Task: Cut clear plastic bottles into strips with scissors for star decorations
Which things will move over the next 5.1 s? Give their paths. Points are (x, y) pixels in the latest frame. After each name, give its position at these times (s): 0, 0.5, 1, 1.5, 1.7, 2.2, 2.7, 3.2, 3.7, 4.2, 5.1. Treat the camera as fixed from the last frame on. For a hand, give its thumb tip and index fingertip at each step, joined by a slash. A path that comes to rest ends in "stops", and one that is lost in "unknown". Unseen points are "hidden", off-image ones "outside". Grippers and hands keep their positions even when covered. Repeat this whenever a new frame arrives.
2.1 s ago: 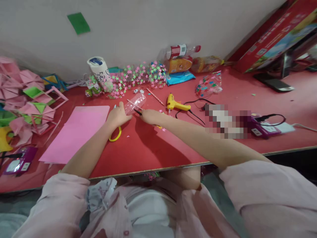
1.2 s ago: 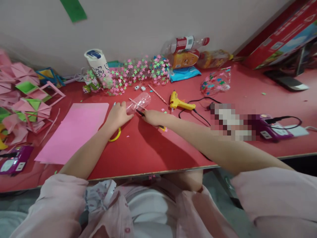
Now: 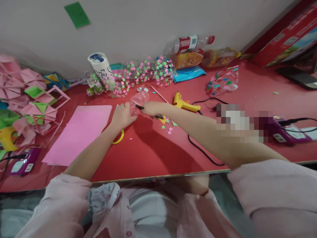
clear plastic bottle with white cap: (137, 103) (139, 105) (137, 103) (120, 111) (122, 113) (120, 115) (115, 112) (124, 115) hidden hidden (93, 106)
clear plastic bottle bottom piece: hidden hidden hidden (129, 104) (129, 104) (129, 104) (129, 104) (132, 99) (106, 95) (110, 97) (110, 97)
yellow and black utility knife: (150, 113) (152, 120) (149, 118) (151, 111) (154, 112) (154, 94) (150, 93) (151, 97) stops
scissors with yellow and orange handles: (117, 134) (117, 134) (117, 134) (117, 134) (117, 134) (117, 134) (117, 134) (117, 134) (117, 134) (117, 134) (114, 125)
left hand: (135, 115)/(129, 107) (135, 114)/(129, 108) (137, 117)/(131, 110) (123, 101)/(121, 104) (122, 103)/(122, 107) (117, 109)/(121, 104) (109, 104)/(115, 105) (122, 111)/(125, 107) unknown
right hand: (143, 113)/(146, 119) (147, 118)/(148, 120) (145, 118)/(143, 114) (146, 108)/(144, 108) (147, 105)/(149, 110) (152, 93)/(155, 99) (149, 95)/(146, 91) (138, 99)/(138, 96) (112, 92)/(107, 92) (127, 91)/(122, 90) (112, 136)/(114, 131)

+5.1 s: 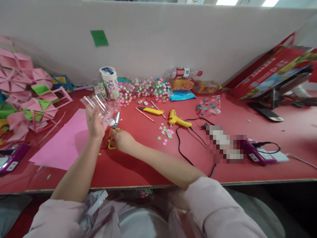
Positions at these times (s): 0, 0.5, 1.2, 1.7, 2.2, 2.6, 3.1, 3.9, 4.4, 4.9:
clear plastic bottle with white cap: (101, 110) (111, 114) (126, 124) (136, 133) (128, 121) (124, 119) (126, 122) (126, 122) (126, 123) (125, 124)
scissors with yellow and orange handles: (114, 130) (117, 136) (148, 116) (157, 117) (156, 117) (154, 125) (153, 128) stops
left hand: (98, 104)/(98, 103) (108, 110)/(111, 105) (116, 116)/(126, 115) (131, 124)/(137, 128) (128, 120)/(131, 113) (124, 125)/(120, 115) (128, 130)/(123, 118) (128, 130)/(124, 119) (126, 131)/(126, 120) (122, 130)/(125, 121)
right hand: (110, 141)/(112, 137) (121, 141)/(120, 134) (146, 125)/(148, 121) (150, 124)/(153, 127) (150, 122)/(158, 123) (151, 130)/(158, 133) (150, 132)/(157, 135) (151, 133)/(157, 136) (149, 132)/(157, 135) (152, 132)/(159, 134)

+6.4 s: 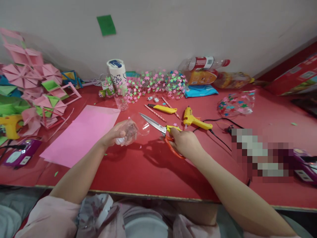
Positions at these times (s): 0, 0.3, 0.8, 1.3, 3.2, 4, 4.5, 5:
clear plastic bottle with white cap: (133, 130) (130, 119) (131, 119) (132, 118) (136, 124) (136, 125) (133, 121) (134, 122)
scissors with yellow and orange handles: (165, 130) (166, 128) (169, 125) (166, 126) (166, 128) (167, 128) (170, 125) (167, 127)
left hand: (124, 132)/(136, 128) (119, 119)/(135, 116) (133, 128)/(133, 115) (139, 129)/(126, 114) (139, 136)/(131, 117) (138, 139)/(133, 119) (128, 126)/(135, 115) (130, 126)/(136, 118)
right hand: (164, 135)/(170, 136) (160, 132)/(170, 138) (163, 129)/(174, 135) (160, 132)/(170, 136) (165, 132)/(172, 133) (165, 131)/(173, 133) (164, 126)/(173, 135) (160, 133)/(169, 134)

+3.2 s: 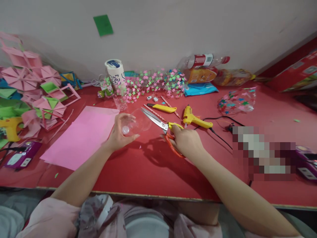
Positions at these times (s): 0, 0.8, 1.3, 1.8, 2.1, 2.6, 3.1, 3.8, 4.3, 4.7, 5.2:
clear plastic bottle with white cap: (135, 124) (135, 125) (131, 121) (133, 122) (133, 125) (133, 128) (132, 131) (130, 132) (131, 135) (131, 137) (131, 118)
left hand: (139, 136)/(129, 117) (138, 140)/(132, 119) (126, 127)/(134, 115) (128, 126)/(134, 118) (126, 125)/(134, 120) (122, 122)/(134, 123) (123, 121)/(136, 128) (121, 121)/(135, 131) (123, 124)/(137, 135) (123, 123)/(137, 135) (122, 116)/(136, 116)
right hand: (165, 131)/(172, 132) (165, 130)/(173, 132) (163, 126)/(173, 134) (159, 132)/(169, 133) (158, 134)/(169, 135) stops

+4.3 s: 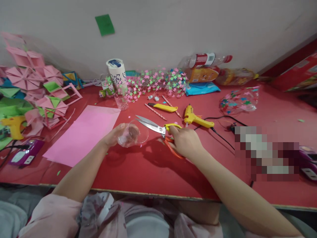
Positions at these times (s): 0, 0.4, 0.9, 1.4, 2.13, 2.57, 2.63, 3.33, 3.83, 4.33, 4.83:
clear plastic bottle with white cap: (132, 134) (132, 135) (132, 117) (130, 117) (132, 117) (136, 117) (136, 117) (136, 118) (137, 120) (134, 119) (133, 116)
scissors with yellow and orange handles: (164, 131) (166, 128) (169, 125) (167, 125) (164, 127) (165, 126) (165, 126) (166, 126) (167, 126) (167, 126) (168, 123)
left hand: (125, 123)/(138, 134) (124, 122)/(138, 134) (123, 115)/(137, 115) (129, 123)/(133, 114) (139, 125)/(124, 108) (139, 127)/(127, 109) (139, 128)/(127, 110) (139, 128)/(127, 110) (140, 130)/(130, 111) (138, 129)/(129, 110) (134, 124)/(133, 113)

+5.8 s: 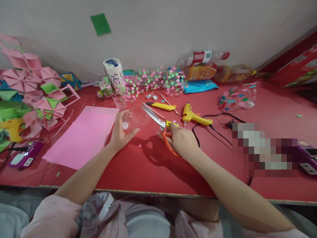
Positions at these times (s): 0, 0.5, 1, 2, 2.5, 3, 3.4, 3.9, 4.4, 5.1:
clear plastic bottle with white cap: (135, 118) (134, 119) (132, 119) (133, 122) (133, 124) (132, 125) (134, 128) (127, 117) (129, 118) (132, 121)
left hand: (139, 129)/(128, 111) (138, 129)/(128, 110) (134, 128)/(128, 110) (138, 133)/(134, 114) (135, 137)/(135, 118) (132, 138)/(135, 119) (129, 140)/(136, 121) (120, 117)/(131, 113) (132, 125)/(130, 112) (138, 130)/(128, 111)

